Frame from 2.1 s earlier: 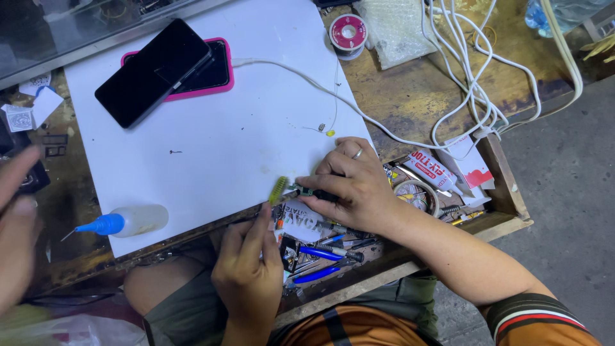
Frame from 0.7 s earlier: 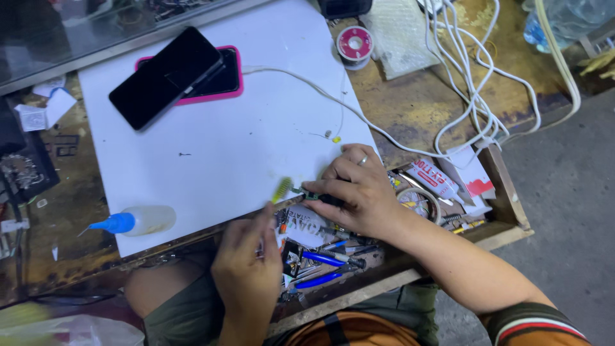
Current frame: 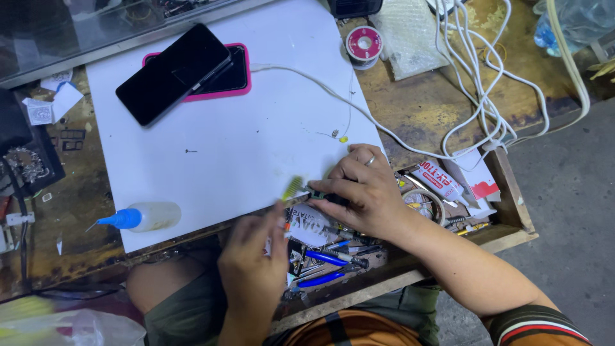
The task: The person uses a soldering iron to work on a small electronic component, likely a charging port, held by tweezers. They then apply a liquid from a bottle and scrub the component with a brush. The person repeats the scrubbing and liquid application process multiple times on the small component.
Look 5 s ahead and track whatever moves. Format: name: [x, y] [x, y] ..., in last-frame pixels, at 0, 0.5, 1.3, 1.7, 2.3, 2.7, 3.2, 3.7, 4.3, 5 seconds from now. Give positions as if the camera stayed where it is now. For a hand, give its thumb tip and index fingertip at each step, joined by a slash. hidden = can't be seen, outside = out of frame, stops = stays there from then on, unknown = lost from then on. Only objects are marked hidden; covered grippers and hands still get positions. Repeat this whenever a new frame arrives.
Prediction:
yellow toothbrush: [288, 193] [277, 190] [274, 190] [281, 192] [270, 192] [273, 190] [254, 188] [264, 183] [289, 203] [150, 228]
small green circuit board: [314, 193] [313, 190] [314, 189] [313, 191] [310, 189] [314, 190] [339, 155] [328, 155] stops
left hand: [279, 223]/[277, 202] [274, 227]/[270, 204] [275, 223]/[272, 206] [275, 222]/[270, 206] [266, 224]/[262, 208] [267, 219]/[264, 205] [250, 220]/[243, 198] [266, 222]/[261, 195] [280, 243]/[273, 218] [182, 207]/[137, 195]
right hand: [316, 205]/[314, 185] [317, 204]/[316, 184] [321, 203]/[320, 183] [317, 206]/[315, 186] [319, 203]/[317, 182] [320, 202]/[319, 184] [341, 168]/[345, 145] [334, 168]/[337, 150] stops

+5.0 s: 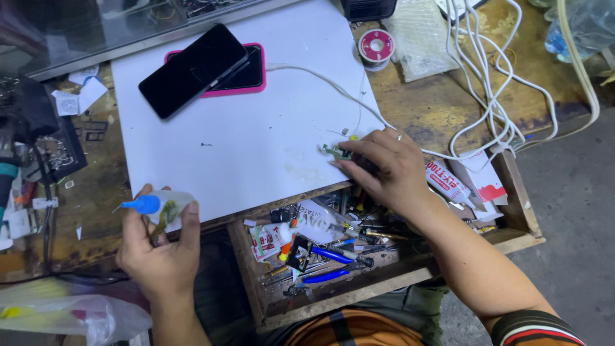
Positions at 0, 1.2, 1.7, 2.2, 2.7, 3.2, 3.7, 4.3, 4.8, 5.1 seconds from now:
yellow toothbrush: [163, 221] [232, 202] [155, 216] [142, 264] [274, 197] [327, 204] [283, 180] [301, 197] [290, 173] [311, 176]
squeeze bottle with blue needle cap: [165, 208] [221, 194] [157, 200] [157, 206] stops
left hand: [194, 202]/[152, 189] [229, 212]/[225, 178] [180, 204]/[144, 197] [175, 249]/[125, 244] [257, 231]/[260, 202] [309, 243]/[321, 210] [273, 218]/[275, 190] [291, 235]/[294, 206] [276, 212]/[284, 182] [296, 209]/[302, 185]

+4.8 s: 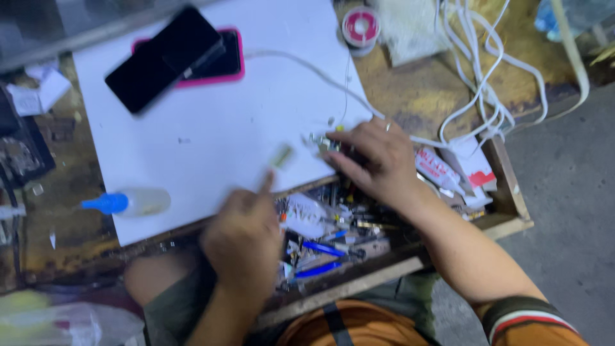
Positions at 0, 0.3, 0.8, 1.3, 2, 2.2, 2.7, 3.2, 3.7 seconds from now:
yellow toothbrush: [278, 162] [299, 165] [280, 171] [206, 244] [180, 215] [206, 210] [212, 200] [222, 174] [136, 212]
squeeze bottle with blue needle cap: [134, 202] [134, 202] [134, 202] [134, 202] [180, 186] [195, 186] [193, 184] [206, 160] [145, 189]
left hand: [264, 203]/[271, 172] [285, 199]/[290, 175] [263, 217]/[270, 182] [216, 272]/[207, 250] [197, 207]/[165, 178] [204, 202]/[196, 168] [198, 201]/[197, 168] [211, 172]/[209, 142] [175, 188]/[132, 176]

